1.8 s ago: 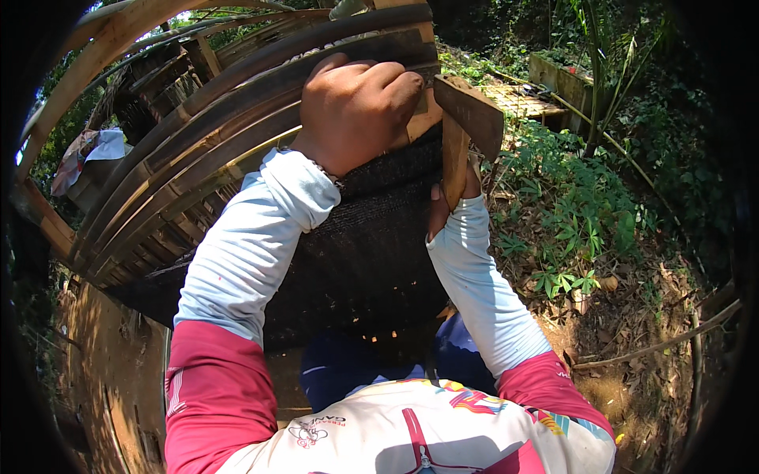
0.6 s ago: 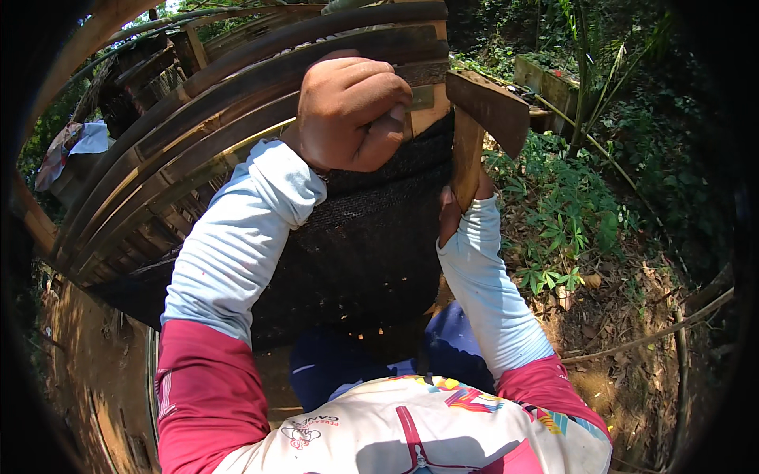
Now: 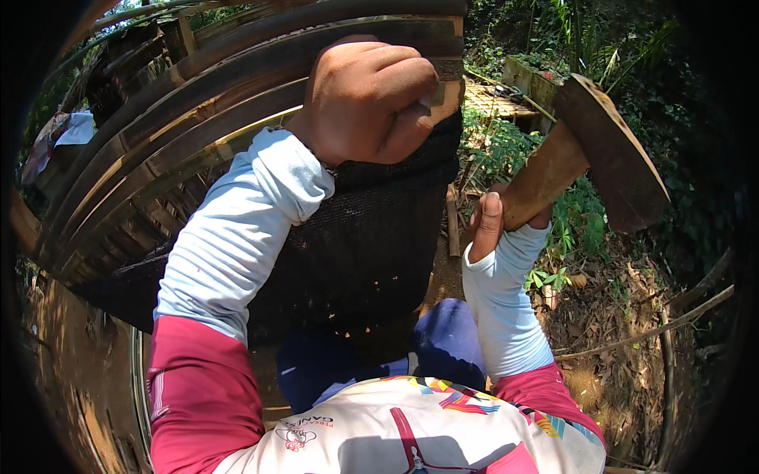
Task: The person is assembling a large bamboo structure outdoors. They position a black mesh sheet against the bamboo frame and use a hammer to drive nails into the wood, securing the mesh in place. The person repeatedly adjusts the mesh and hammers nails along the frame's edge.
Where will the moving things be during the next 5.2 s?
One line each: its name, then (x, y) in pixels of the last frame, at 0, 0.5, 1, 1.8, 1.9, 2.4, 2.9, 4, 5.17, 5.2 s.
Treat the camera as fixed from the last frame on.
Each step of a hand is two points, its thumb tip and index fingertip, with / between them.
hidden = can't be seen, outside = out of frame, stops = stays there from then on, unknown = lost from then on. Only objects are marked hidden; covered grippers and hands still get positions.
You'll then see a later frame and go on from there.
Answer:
hatchet with wooden handle: (563, 156) (617, 232) (561, 173) (614, 285) (521, 165) (463, 128) (509, 168) (455, 139) (396, 237) (396, 240)
left hand: (408, 96)/(416, 89) (406, 102)/(415, 93) (406, 104)/(415, 93) (407, 107)/(413, 97) (406, 106)/(412, 96) (409, 104)/(415, 92) (403, 109)/(412, 93) (342, 177)/(400, 173) (365, 275)/(390, 273) (367, 277)/(389, 275)
right hand: (485, 201)/(517, 177) (490, 205)/(534, 175) (478, 188)/(522, 164) (507, 213)/(537, 186) (460, 180)/(484, 170) (443, 181)/(455, 164) (452, 213)/(466, 189) (384, 210)/(384, 202) (382, 285)/(387, 286) (382, 287)/(388, 288)

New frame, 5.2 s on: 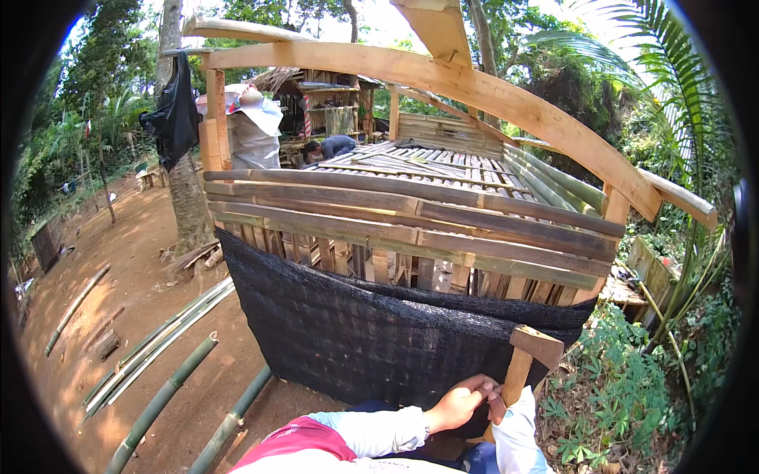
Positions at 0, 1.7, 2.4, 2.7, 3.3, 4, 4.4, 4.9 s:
hatchet with wooden handle: (519, 367) (506, 387) (611, 329) (647, 256) (625, 215) (620, 207) (625, 216) (625, 224)
small metal nail: hidden hidden hidden (565, 312) (576, 285) (583, 268) (583, 272) (587, 267)
left hand: (490, 383)/(502, 390) (483, 420)/(482, 418) (511, 376)/(513, 372) (559, 315)/(565, 311) (570, 281)/(576, 277) (576, 266)/(584, 265) (576, 269)/(584, 267) (579, 262)/(588, 260)
right hand: (493, 395)/(496, 399) (485, 419)/(491, 417) (568, 351)/(572, 354) (603, 279)/(608, 280) (596, 253)/(607, 241) (595, 248)/(603, 239) stops

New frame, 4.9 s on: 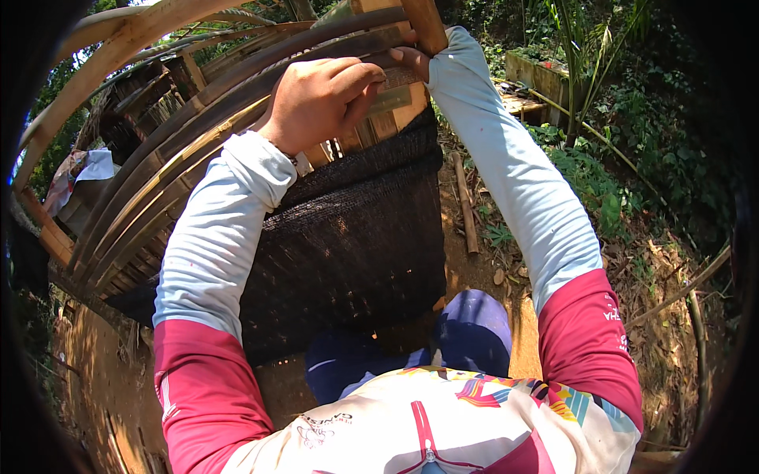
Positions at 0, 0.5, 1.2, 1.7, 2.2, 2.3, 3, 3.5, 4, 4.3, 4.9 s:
hatchet with wooden handle: (422, 15) (448, 28) (461, 13) (458, 7) (431, 14) (429, 14) (418, 10) (407, 13) (411, 13) (416, 12) (450, 121)
small metal nail: (382, 81) (397, 67) hidden hidden hidden hidden hidden hidden hidden hidden hidden
left hand: (368, 82)/(378, 73) (378, 63)/(389, 55) (391, 76)/(393, 65) (396, 72)/(399, 56) (388, 63)/(392, 55) (388, 62)/(392, 55) (386, 63)/(386, 59) (379, 67)/(384, 67) (381, 66)/(383, 64) (385, 65)/(387, 63) (391, 66)/(391, 63)
right hand: (397, 54)/(404, 40) (409, 65)/(414, 58) (417, 54)/(416, 54) (417, 30)/(419, 28) (400, 51)/(404, 46) (397, 51)/(401, 46) (400, 60)/(405, 52) (400, 64)/(407, 56) (400, 61)/(408, 52) (401, 59)/(410, 49) (439, 154)/(450, 130)

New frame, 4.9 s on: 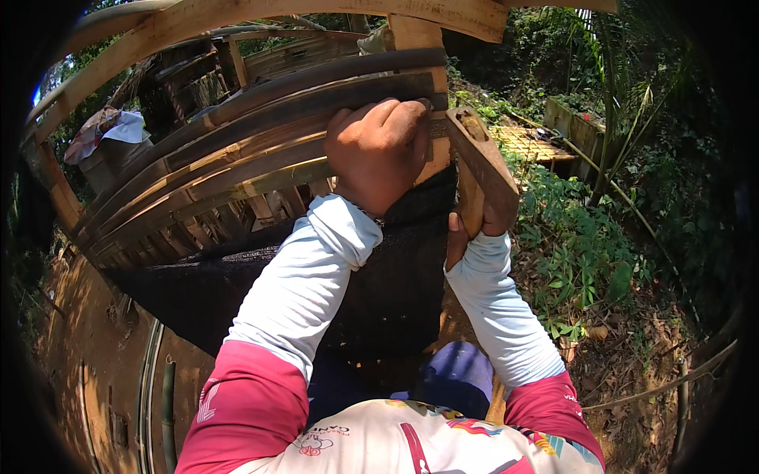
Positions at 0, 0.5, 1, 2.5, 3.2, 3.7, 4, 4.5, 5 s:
hatchet with wooden handle: (473, 184) (479, 167) (471, 158) (498, 204) (474, 190) (489, 179) (491, 175) (478, 163) (496, 172)
left hand: (420, 114)/(420, 112) (420, 113)/(420, 112) (422, 113)/(421, 113) (415, 121)/(418, 117) stops
right hand: (455, 217)/(471, 194) (458, 209)/(472, 191) (464, 201)/(477, 178) (467, 240)/(486, 212) (457, 217)/(475, 190) (467, 212)/(485, 186) (473, 207)/(490, 185) (471, 205)/(485, 173) (465, 199)/(482, 163)

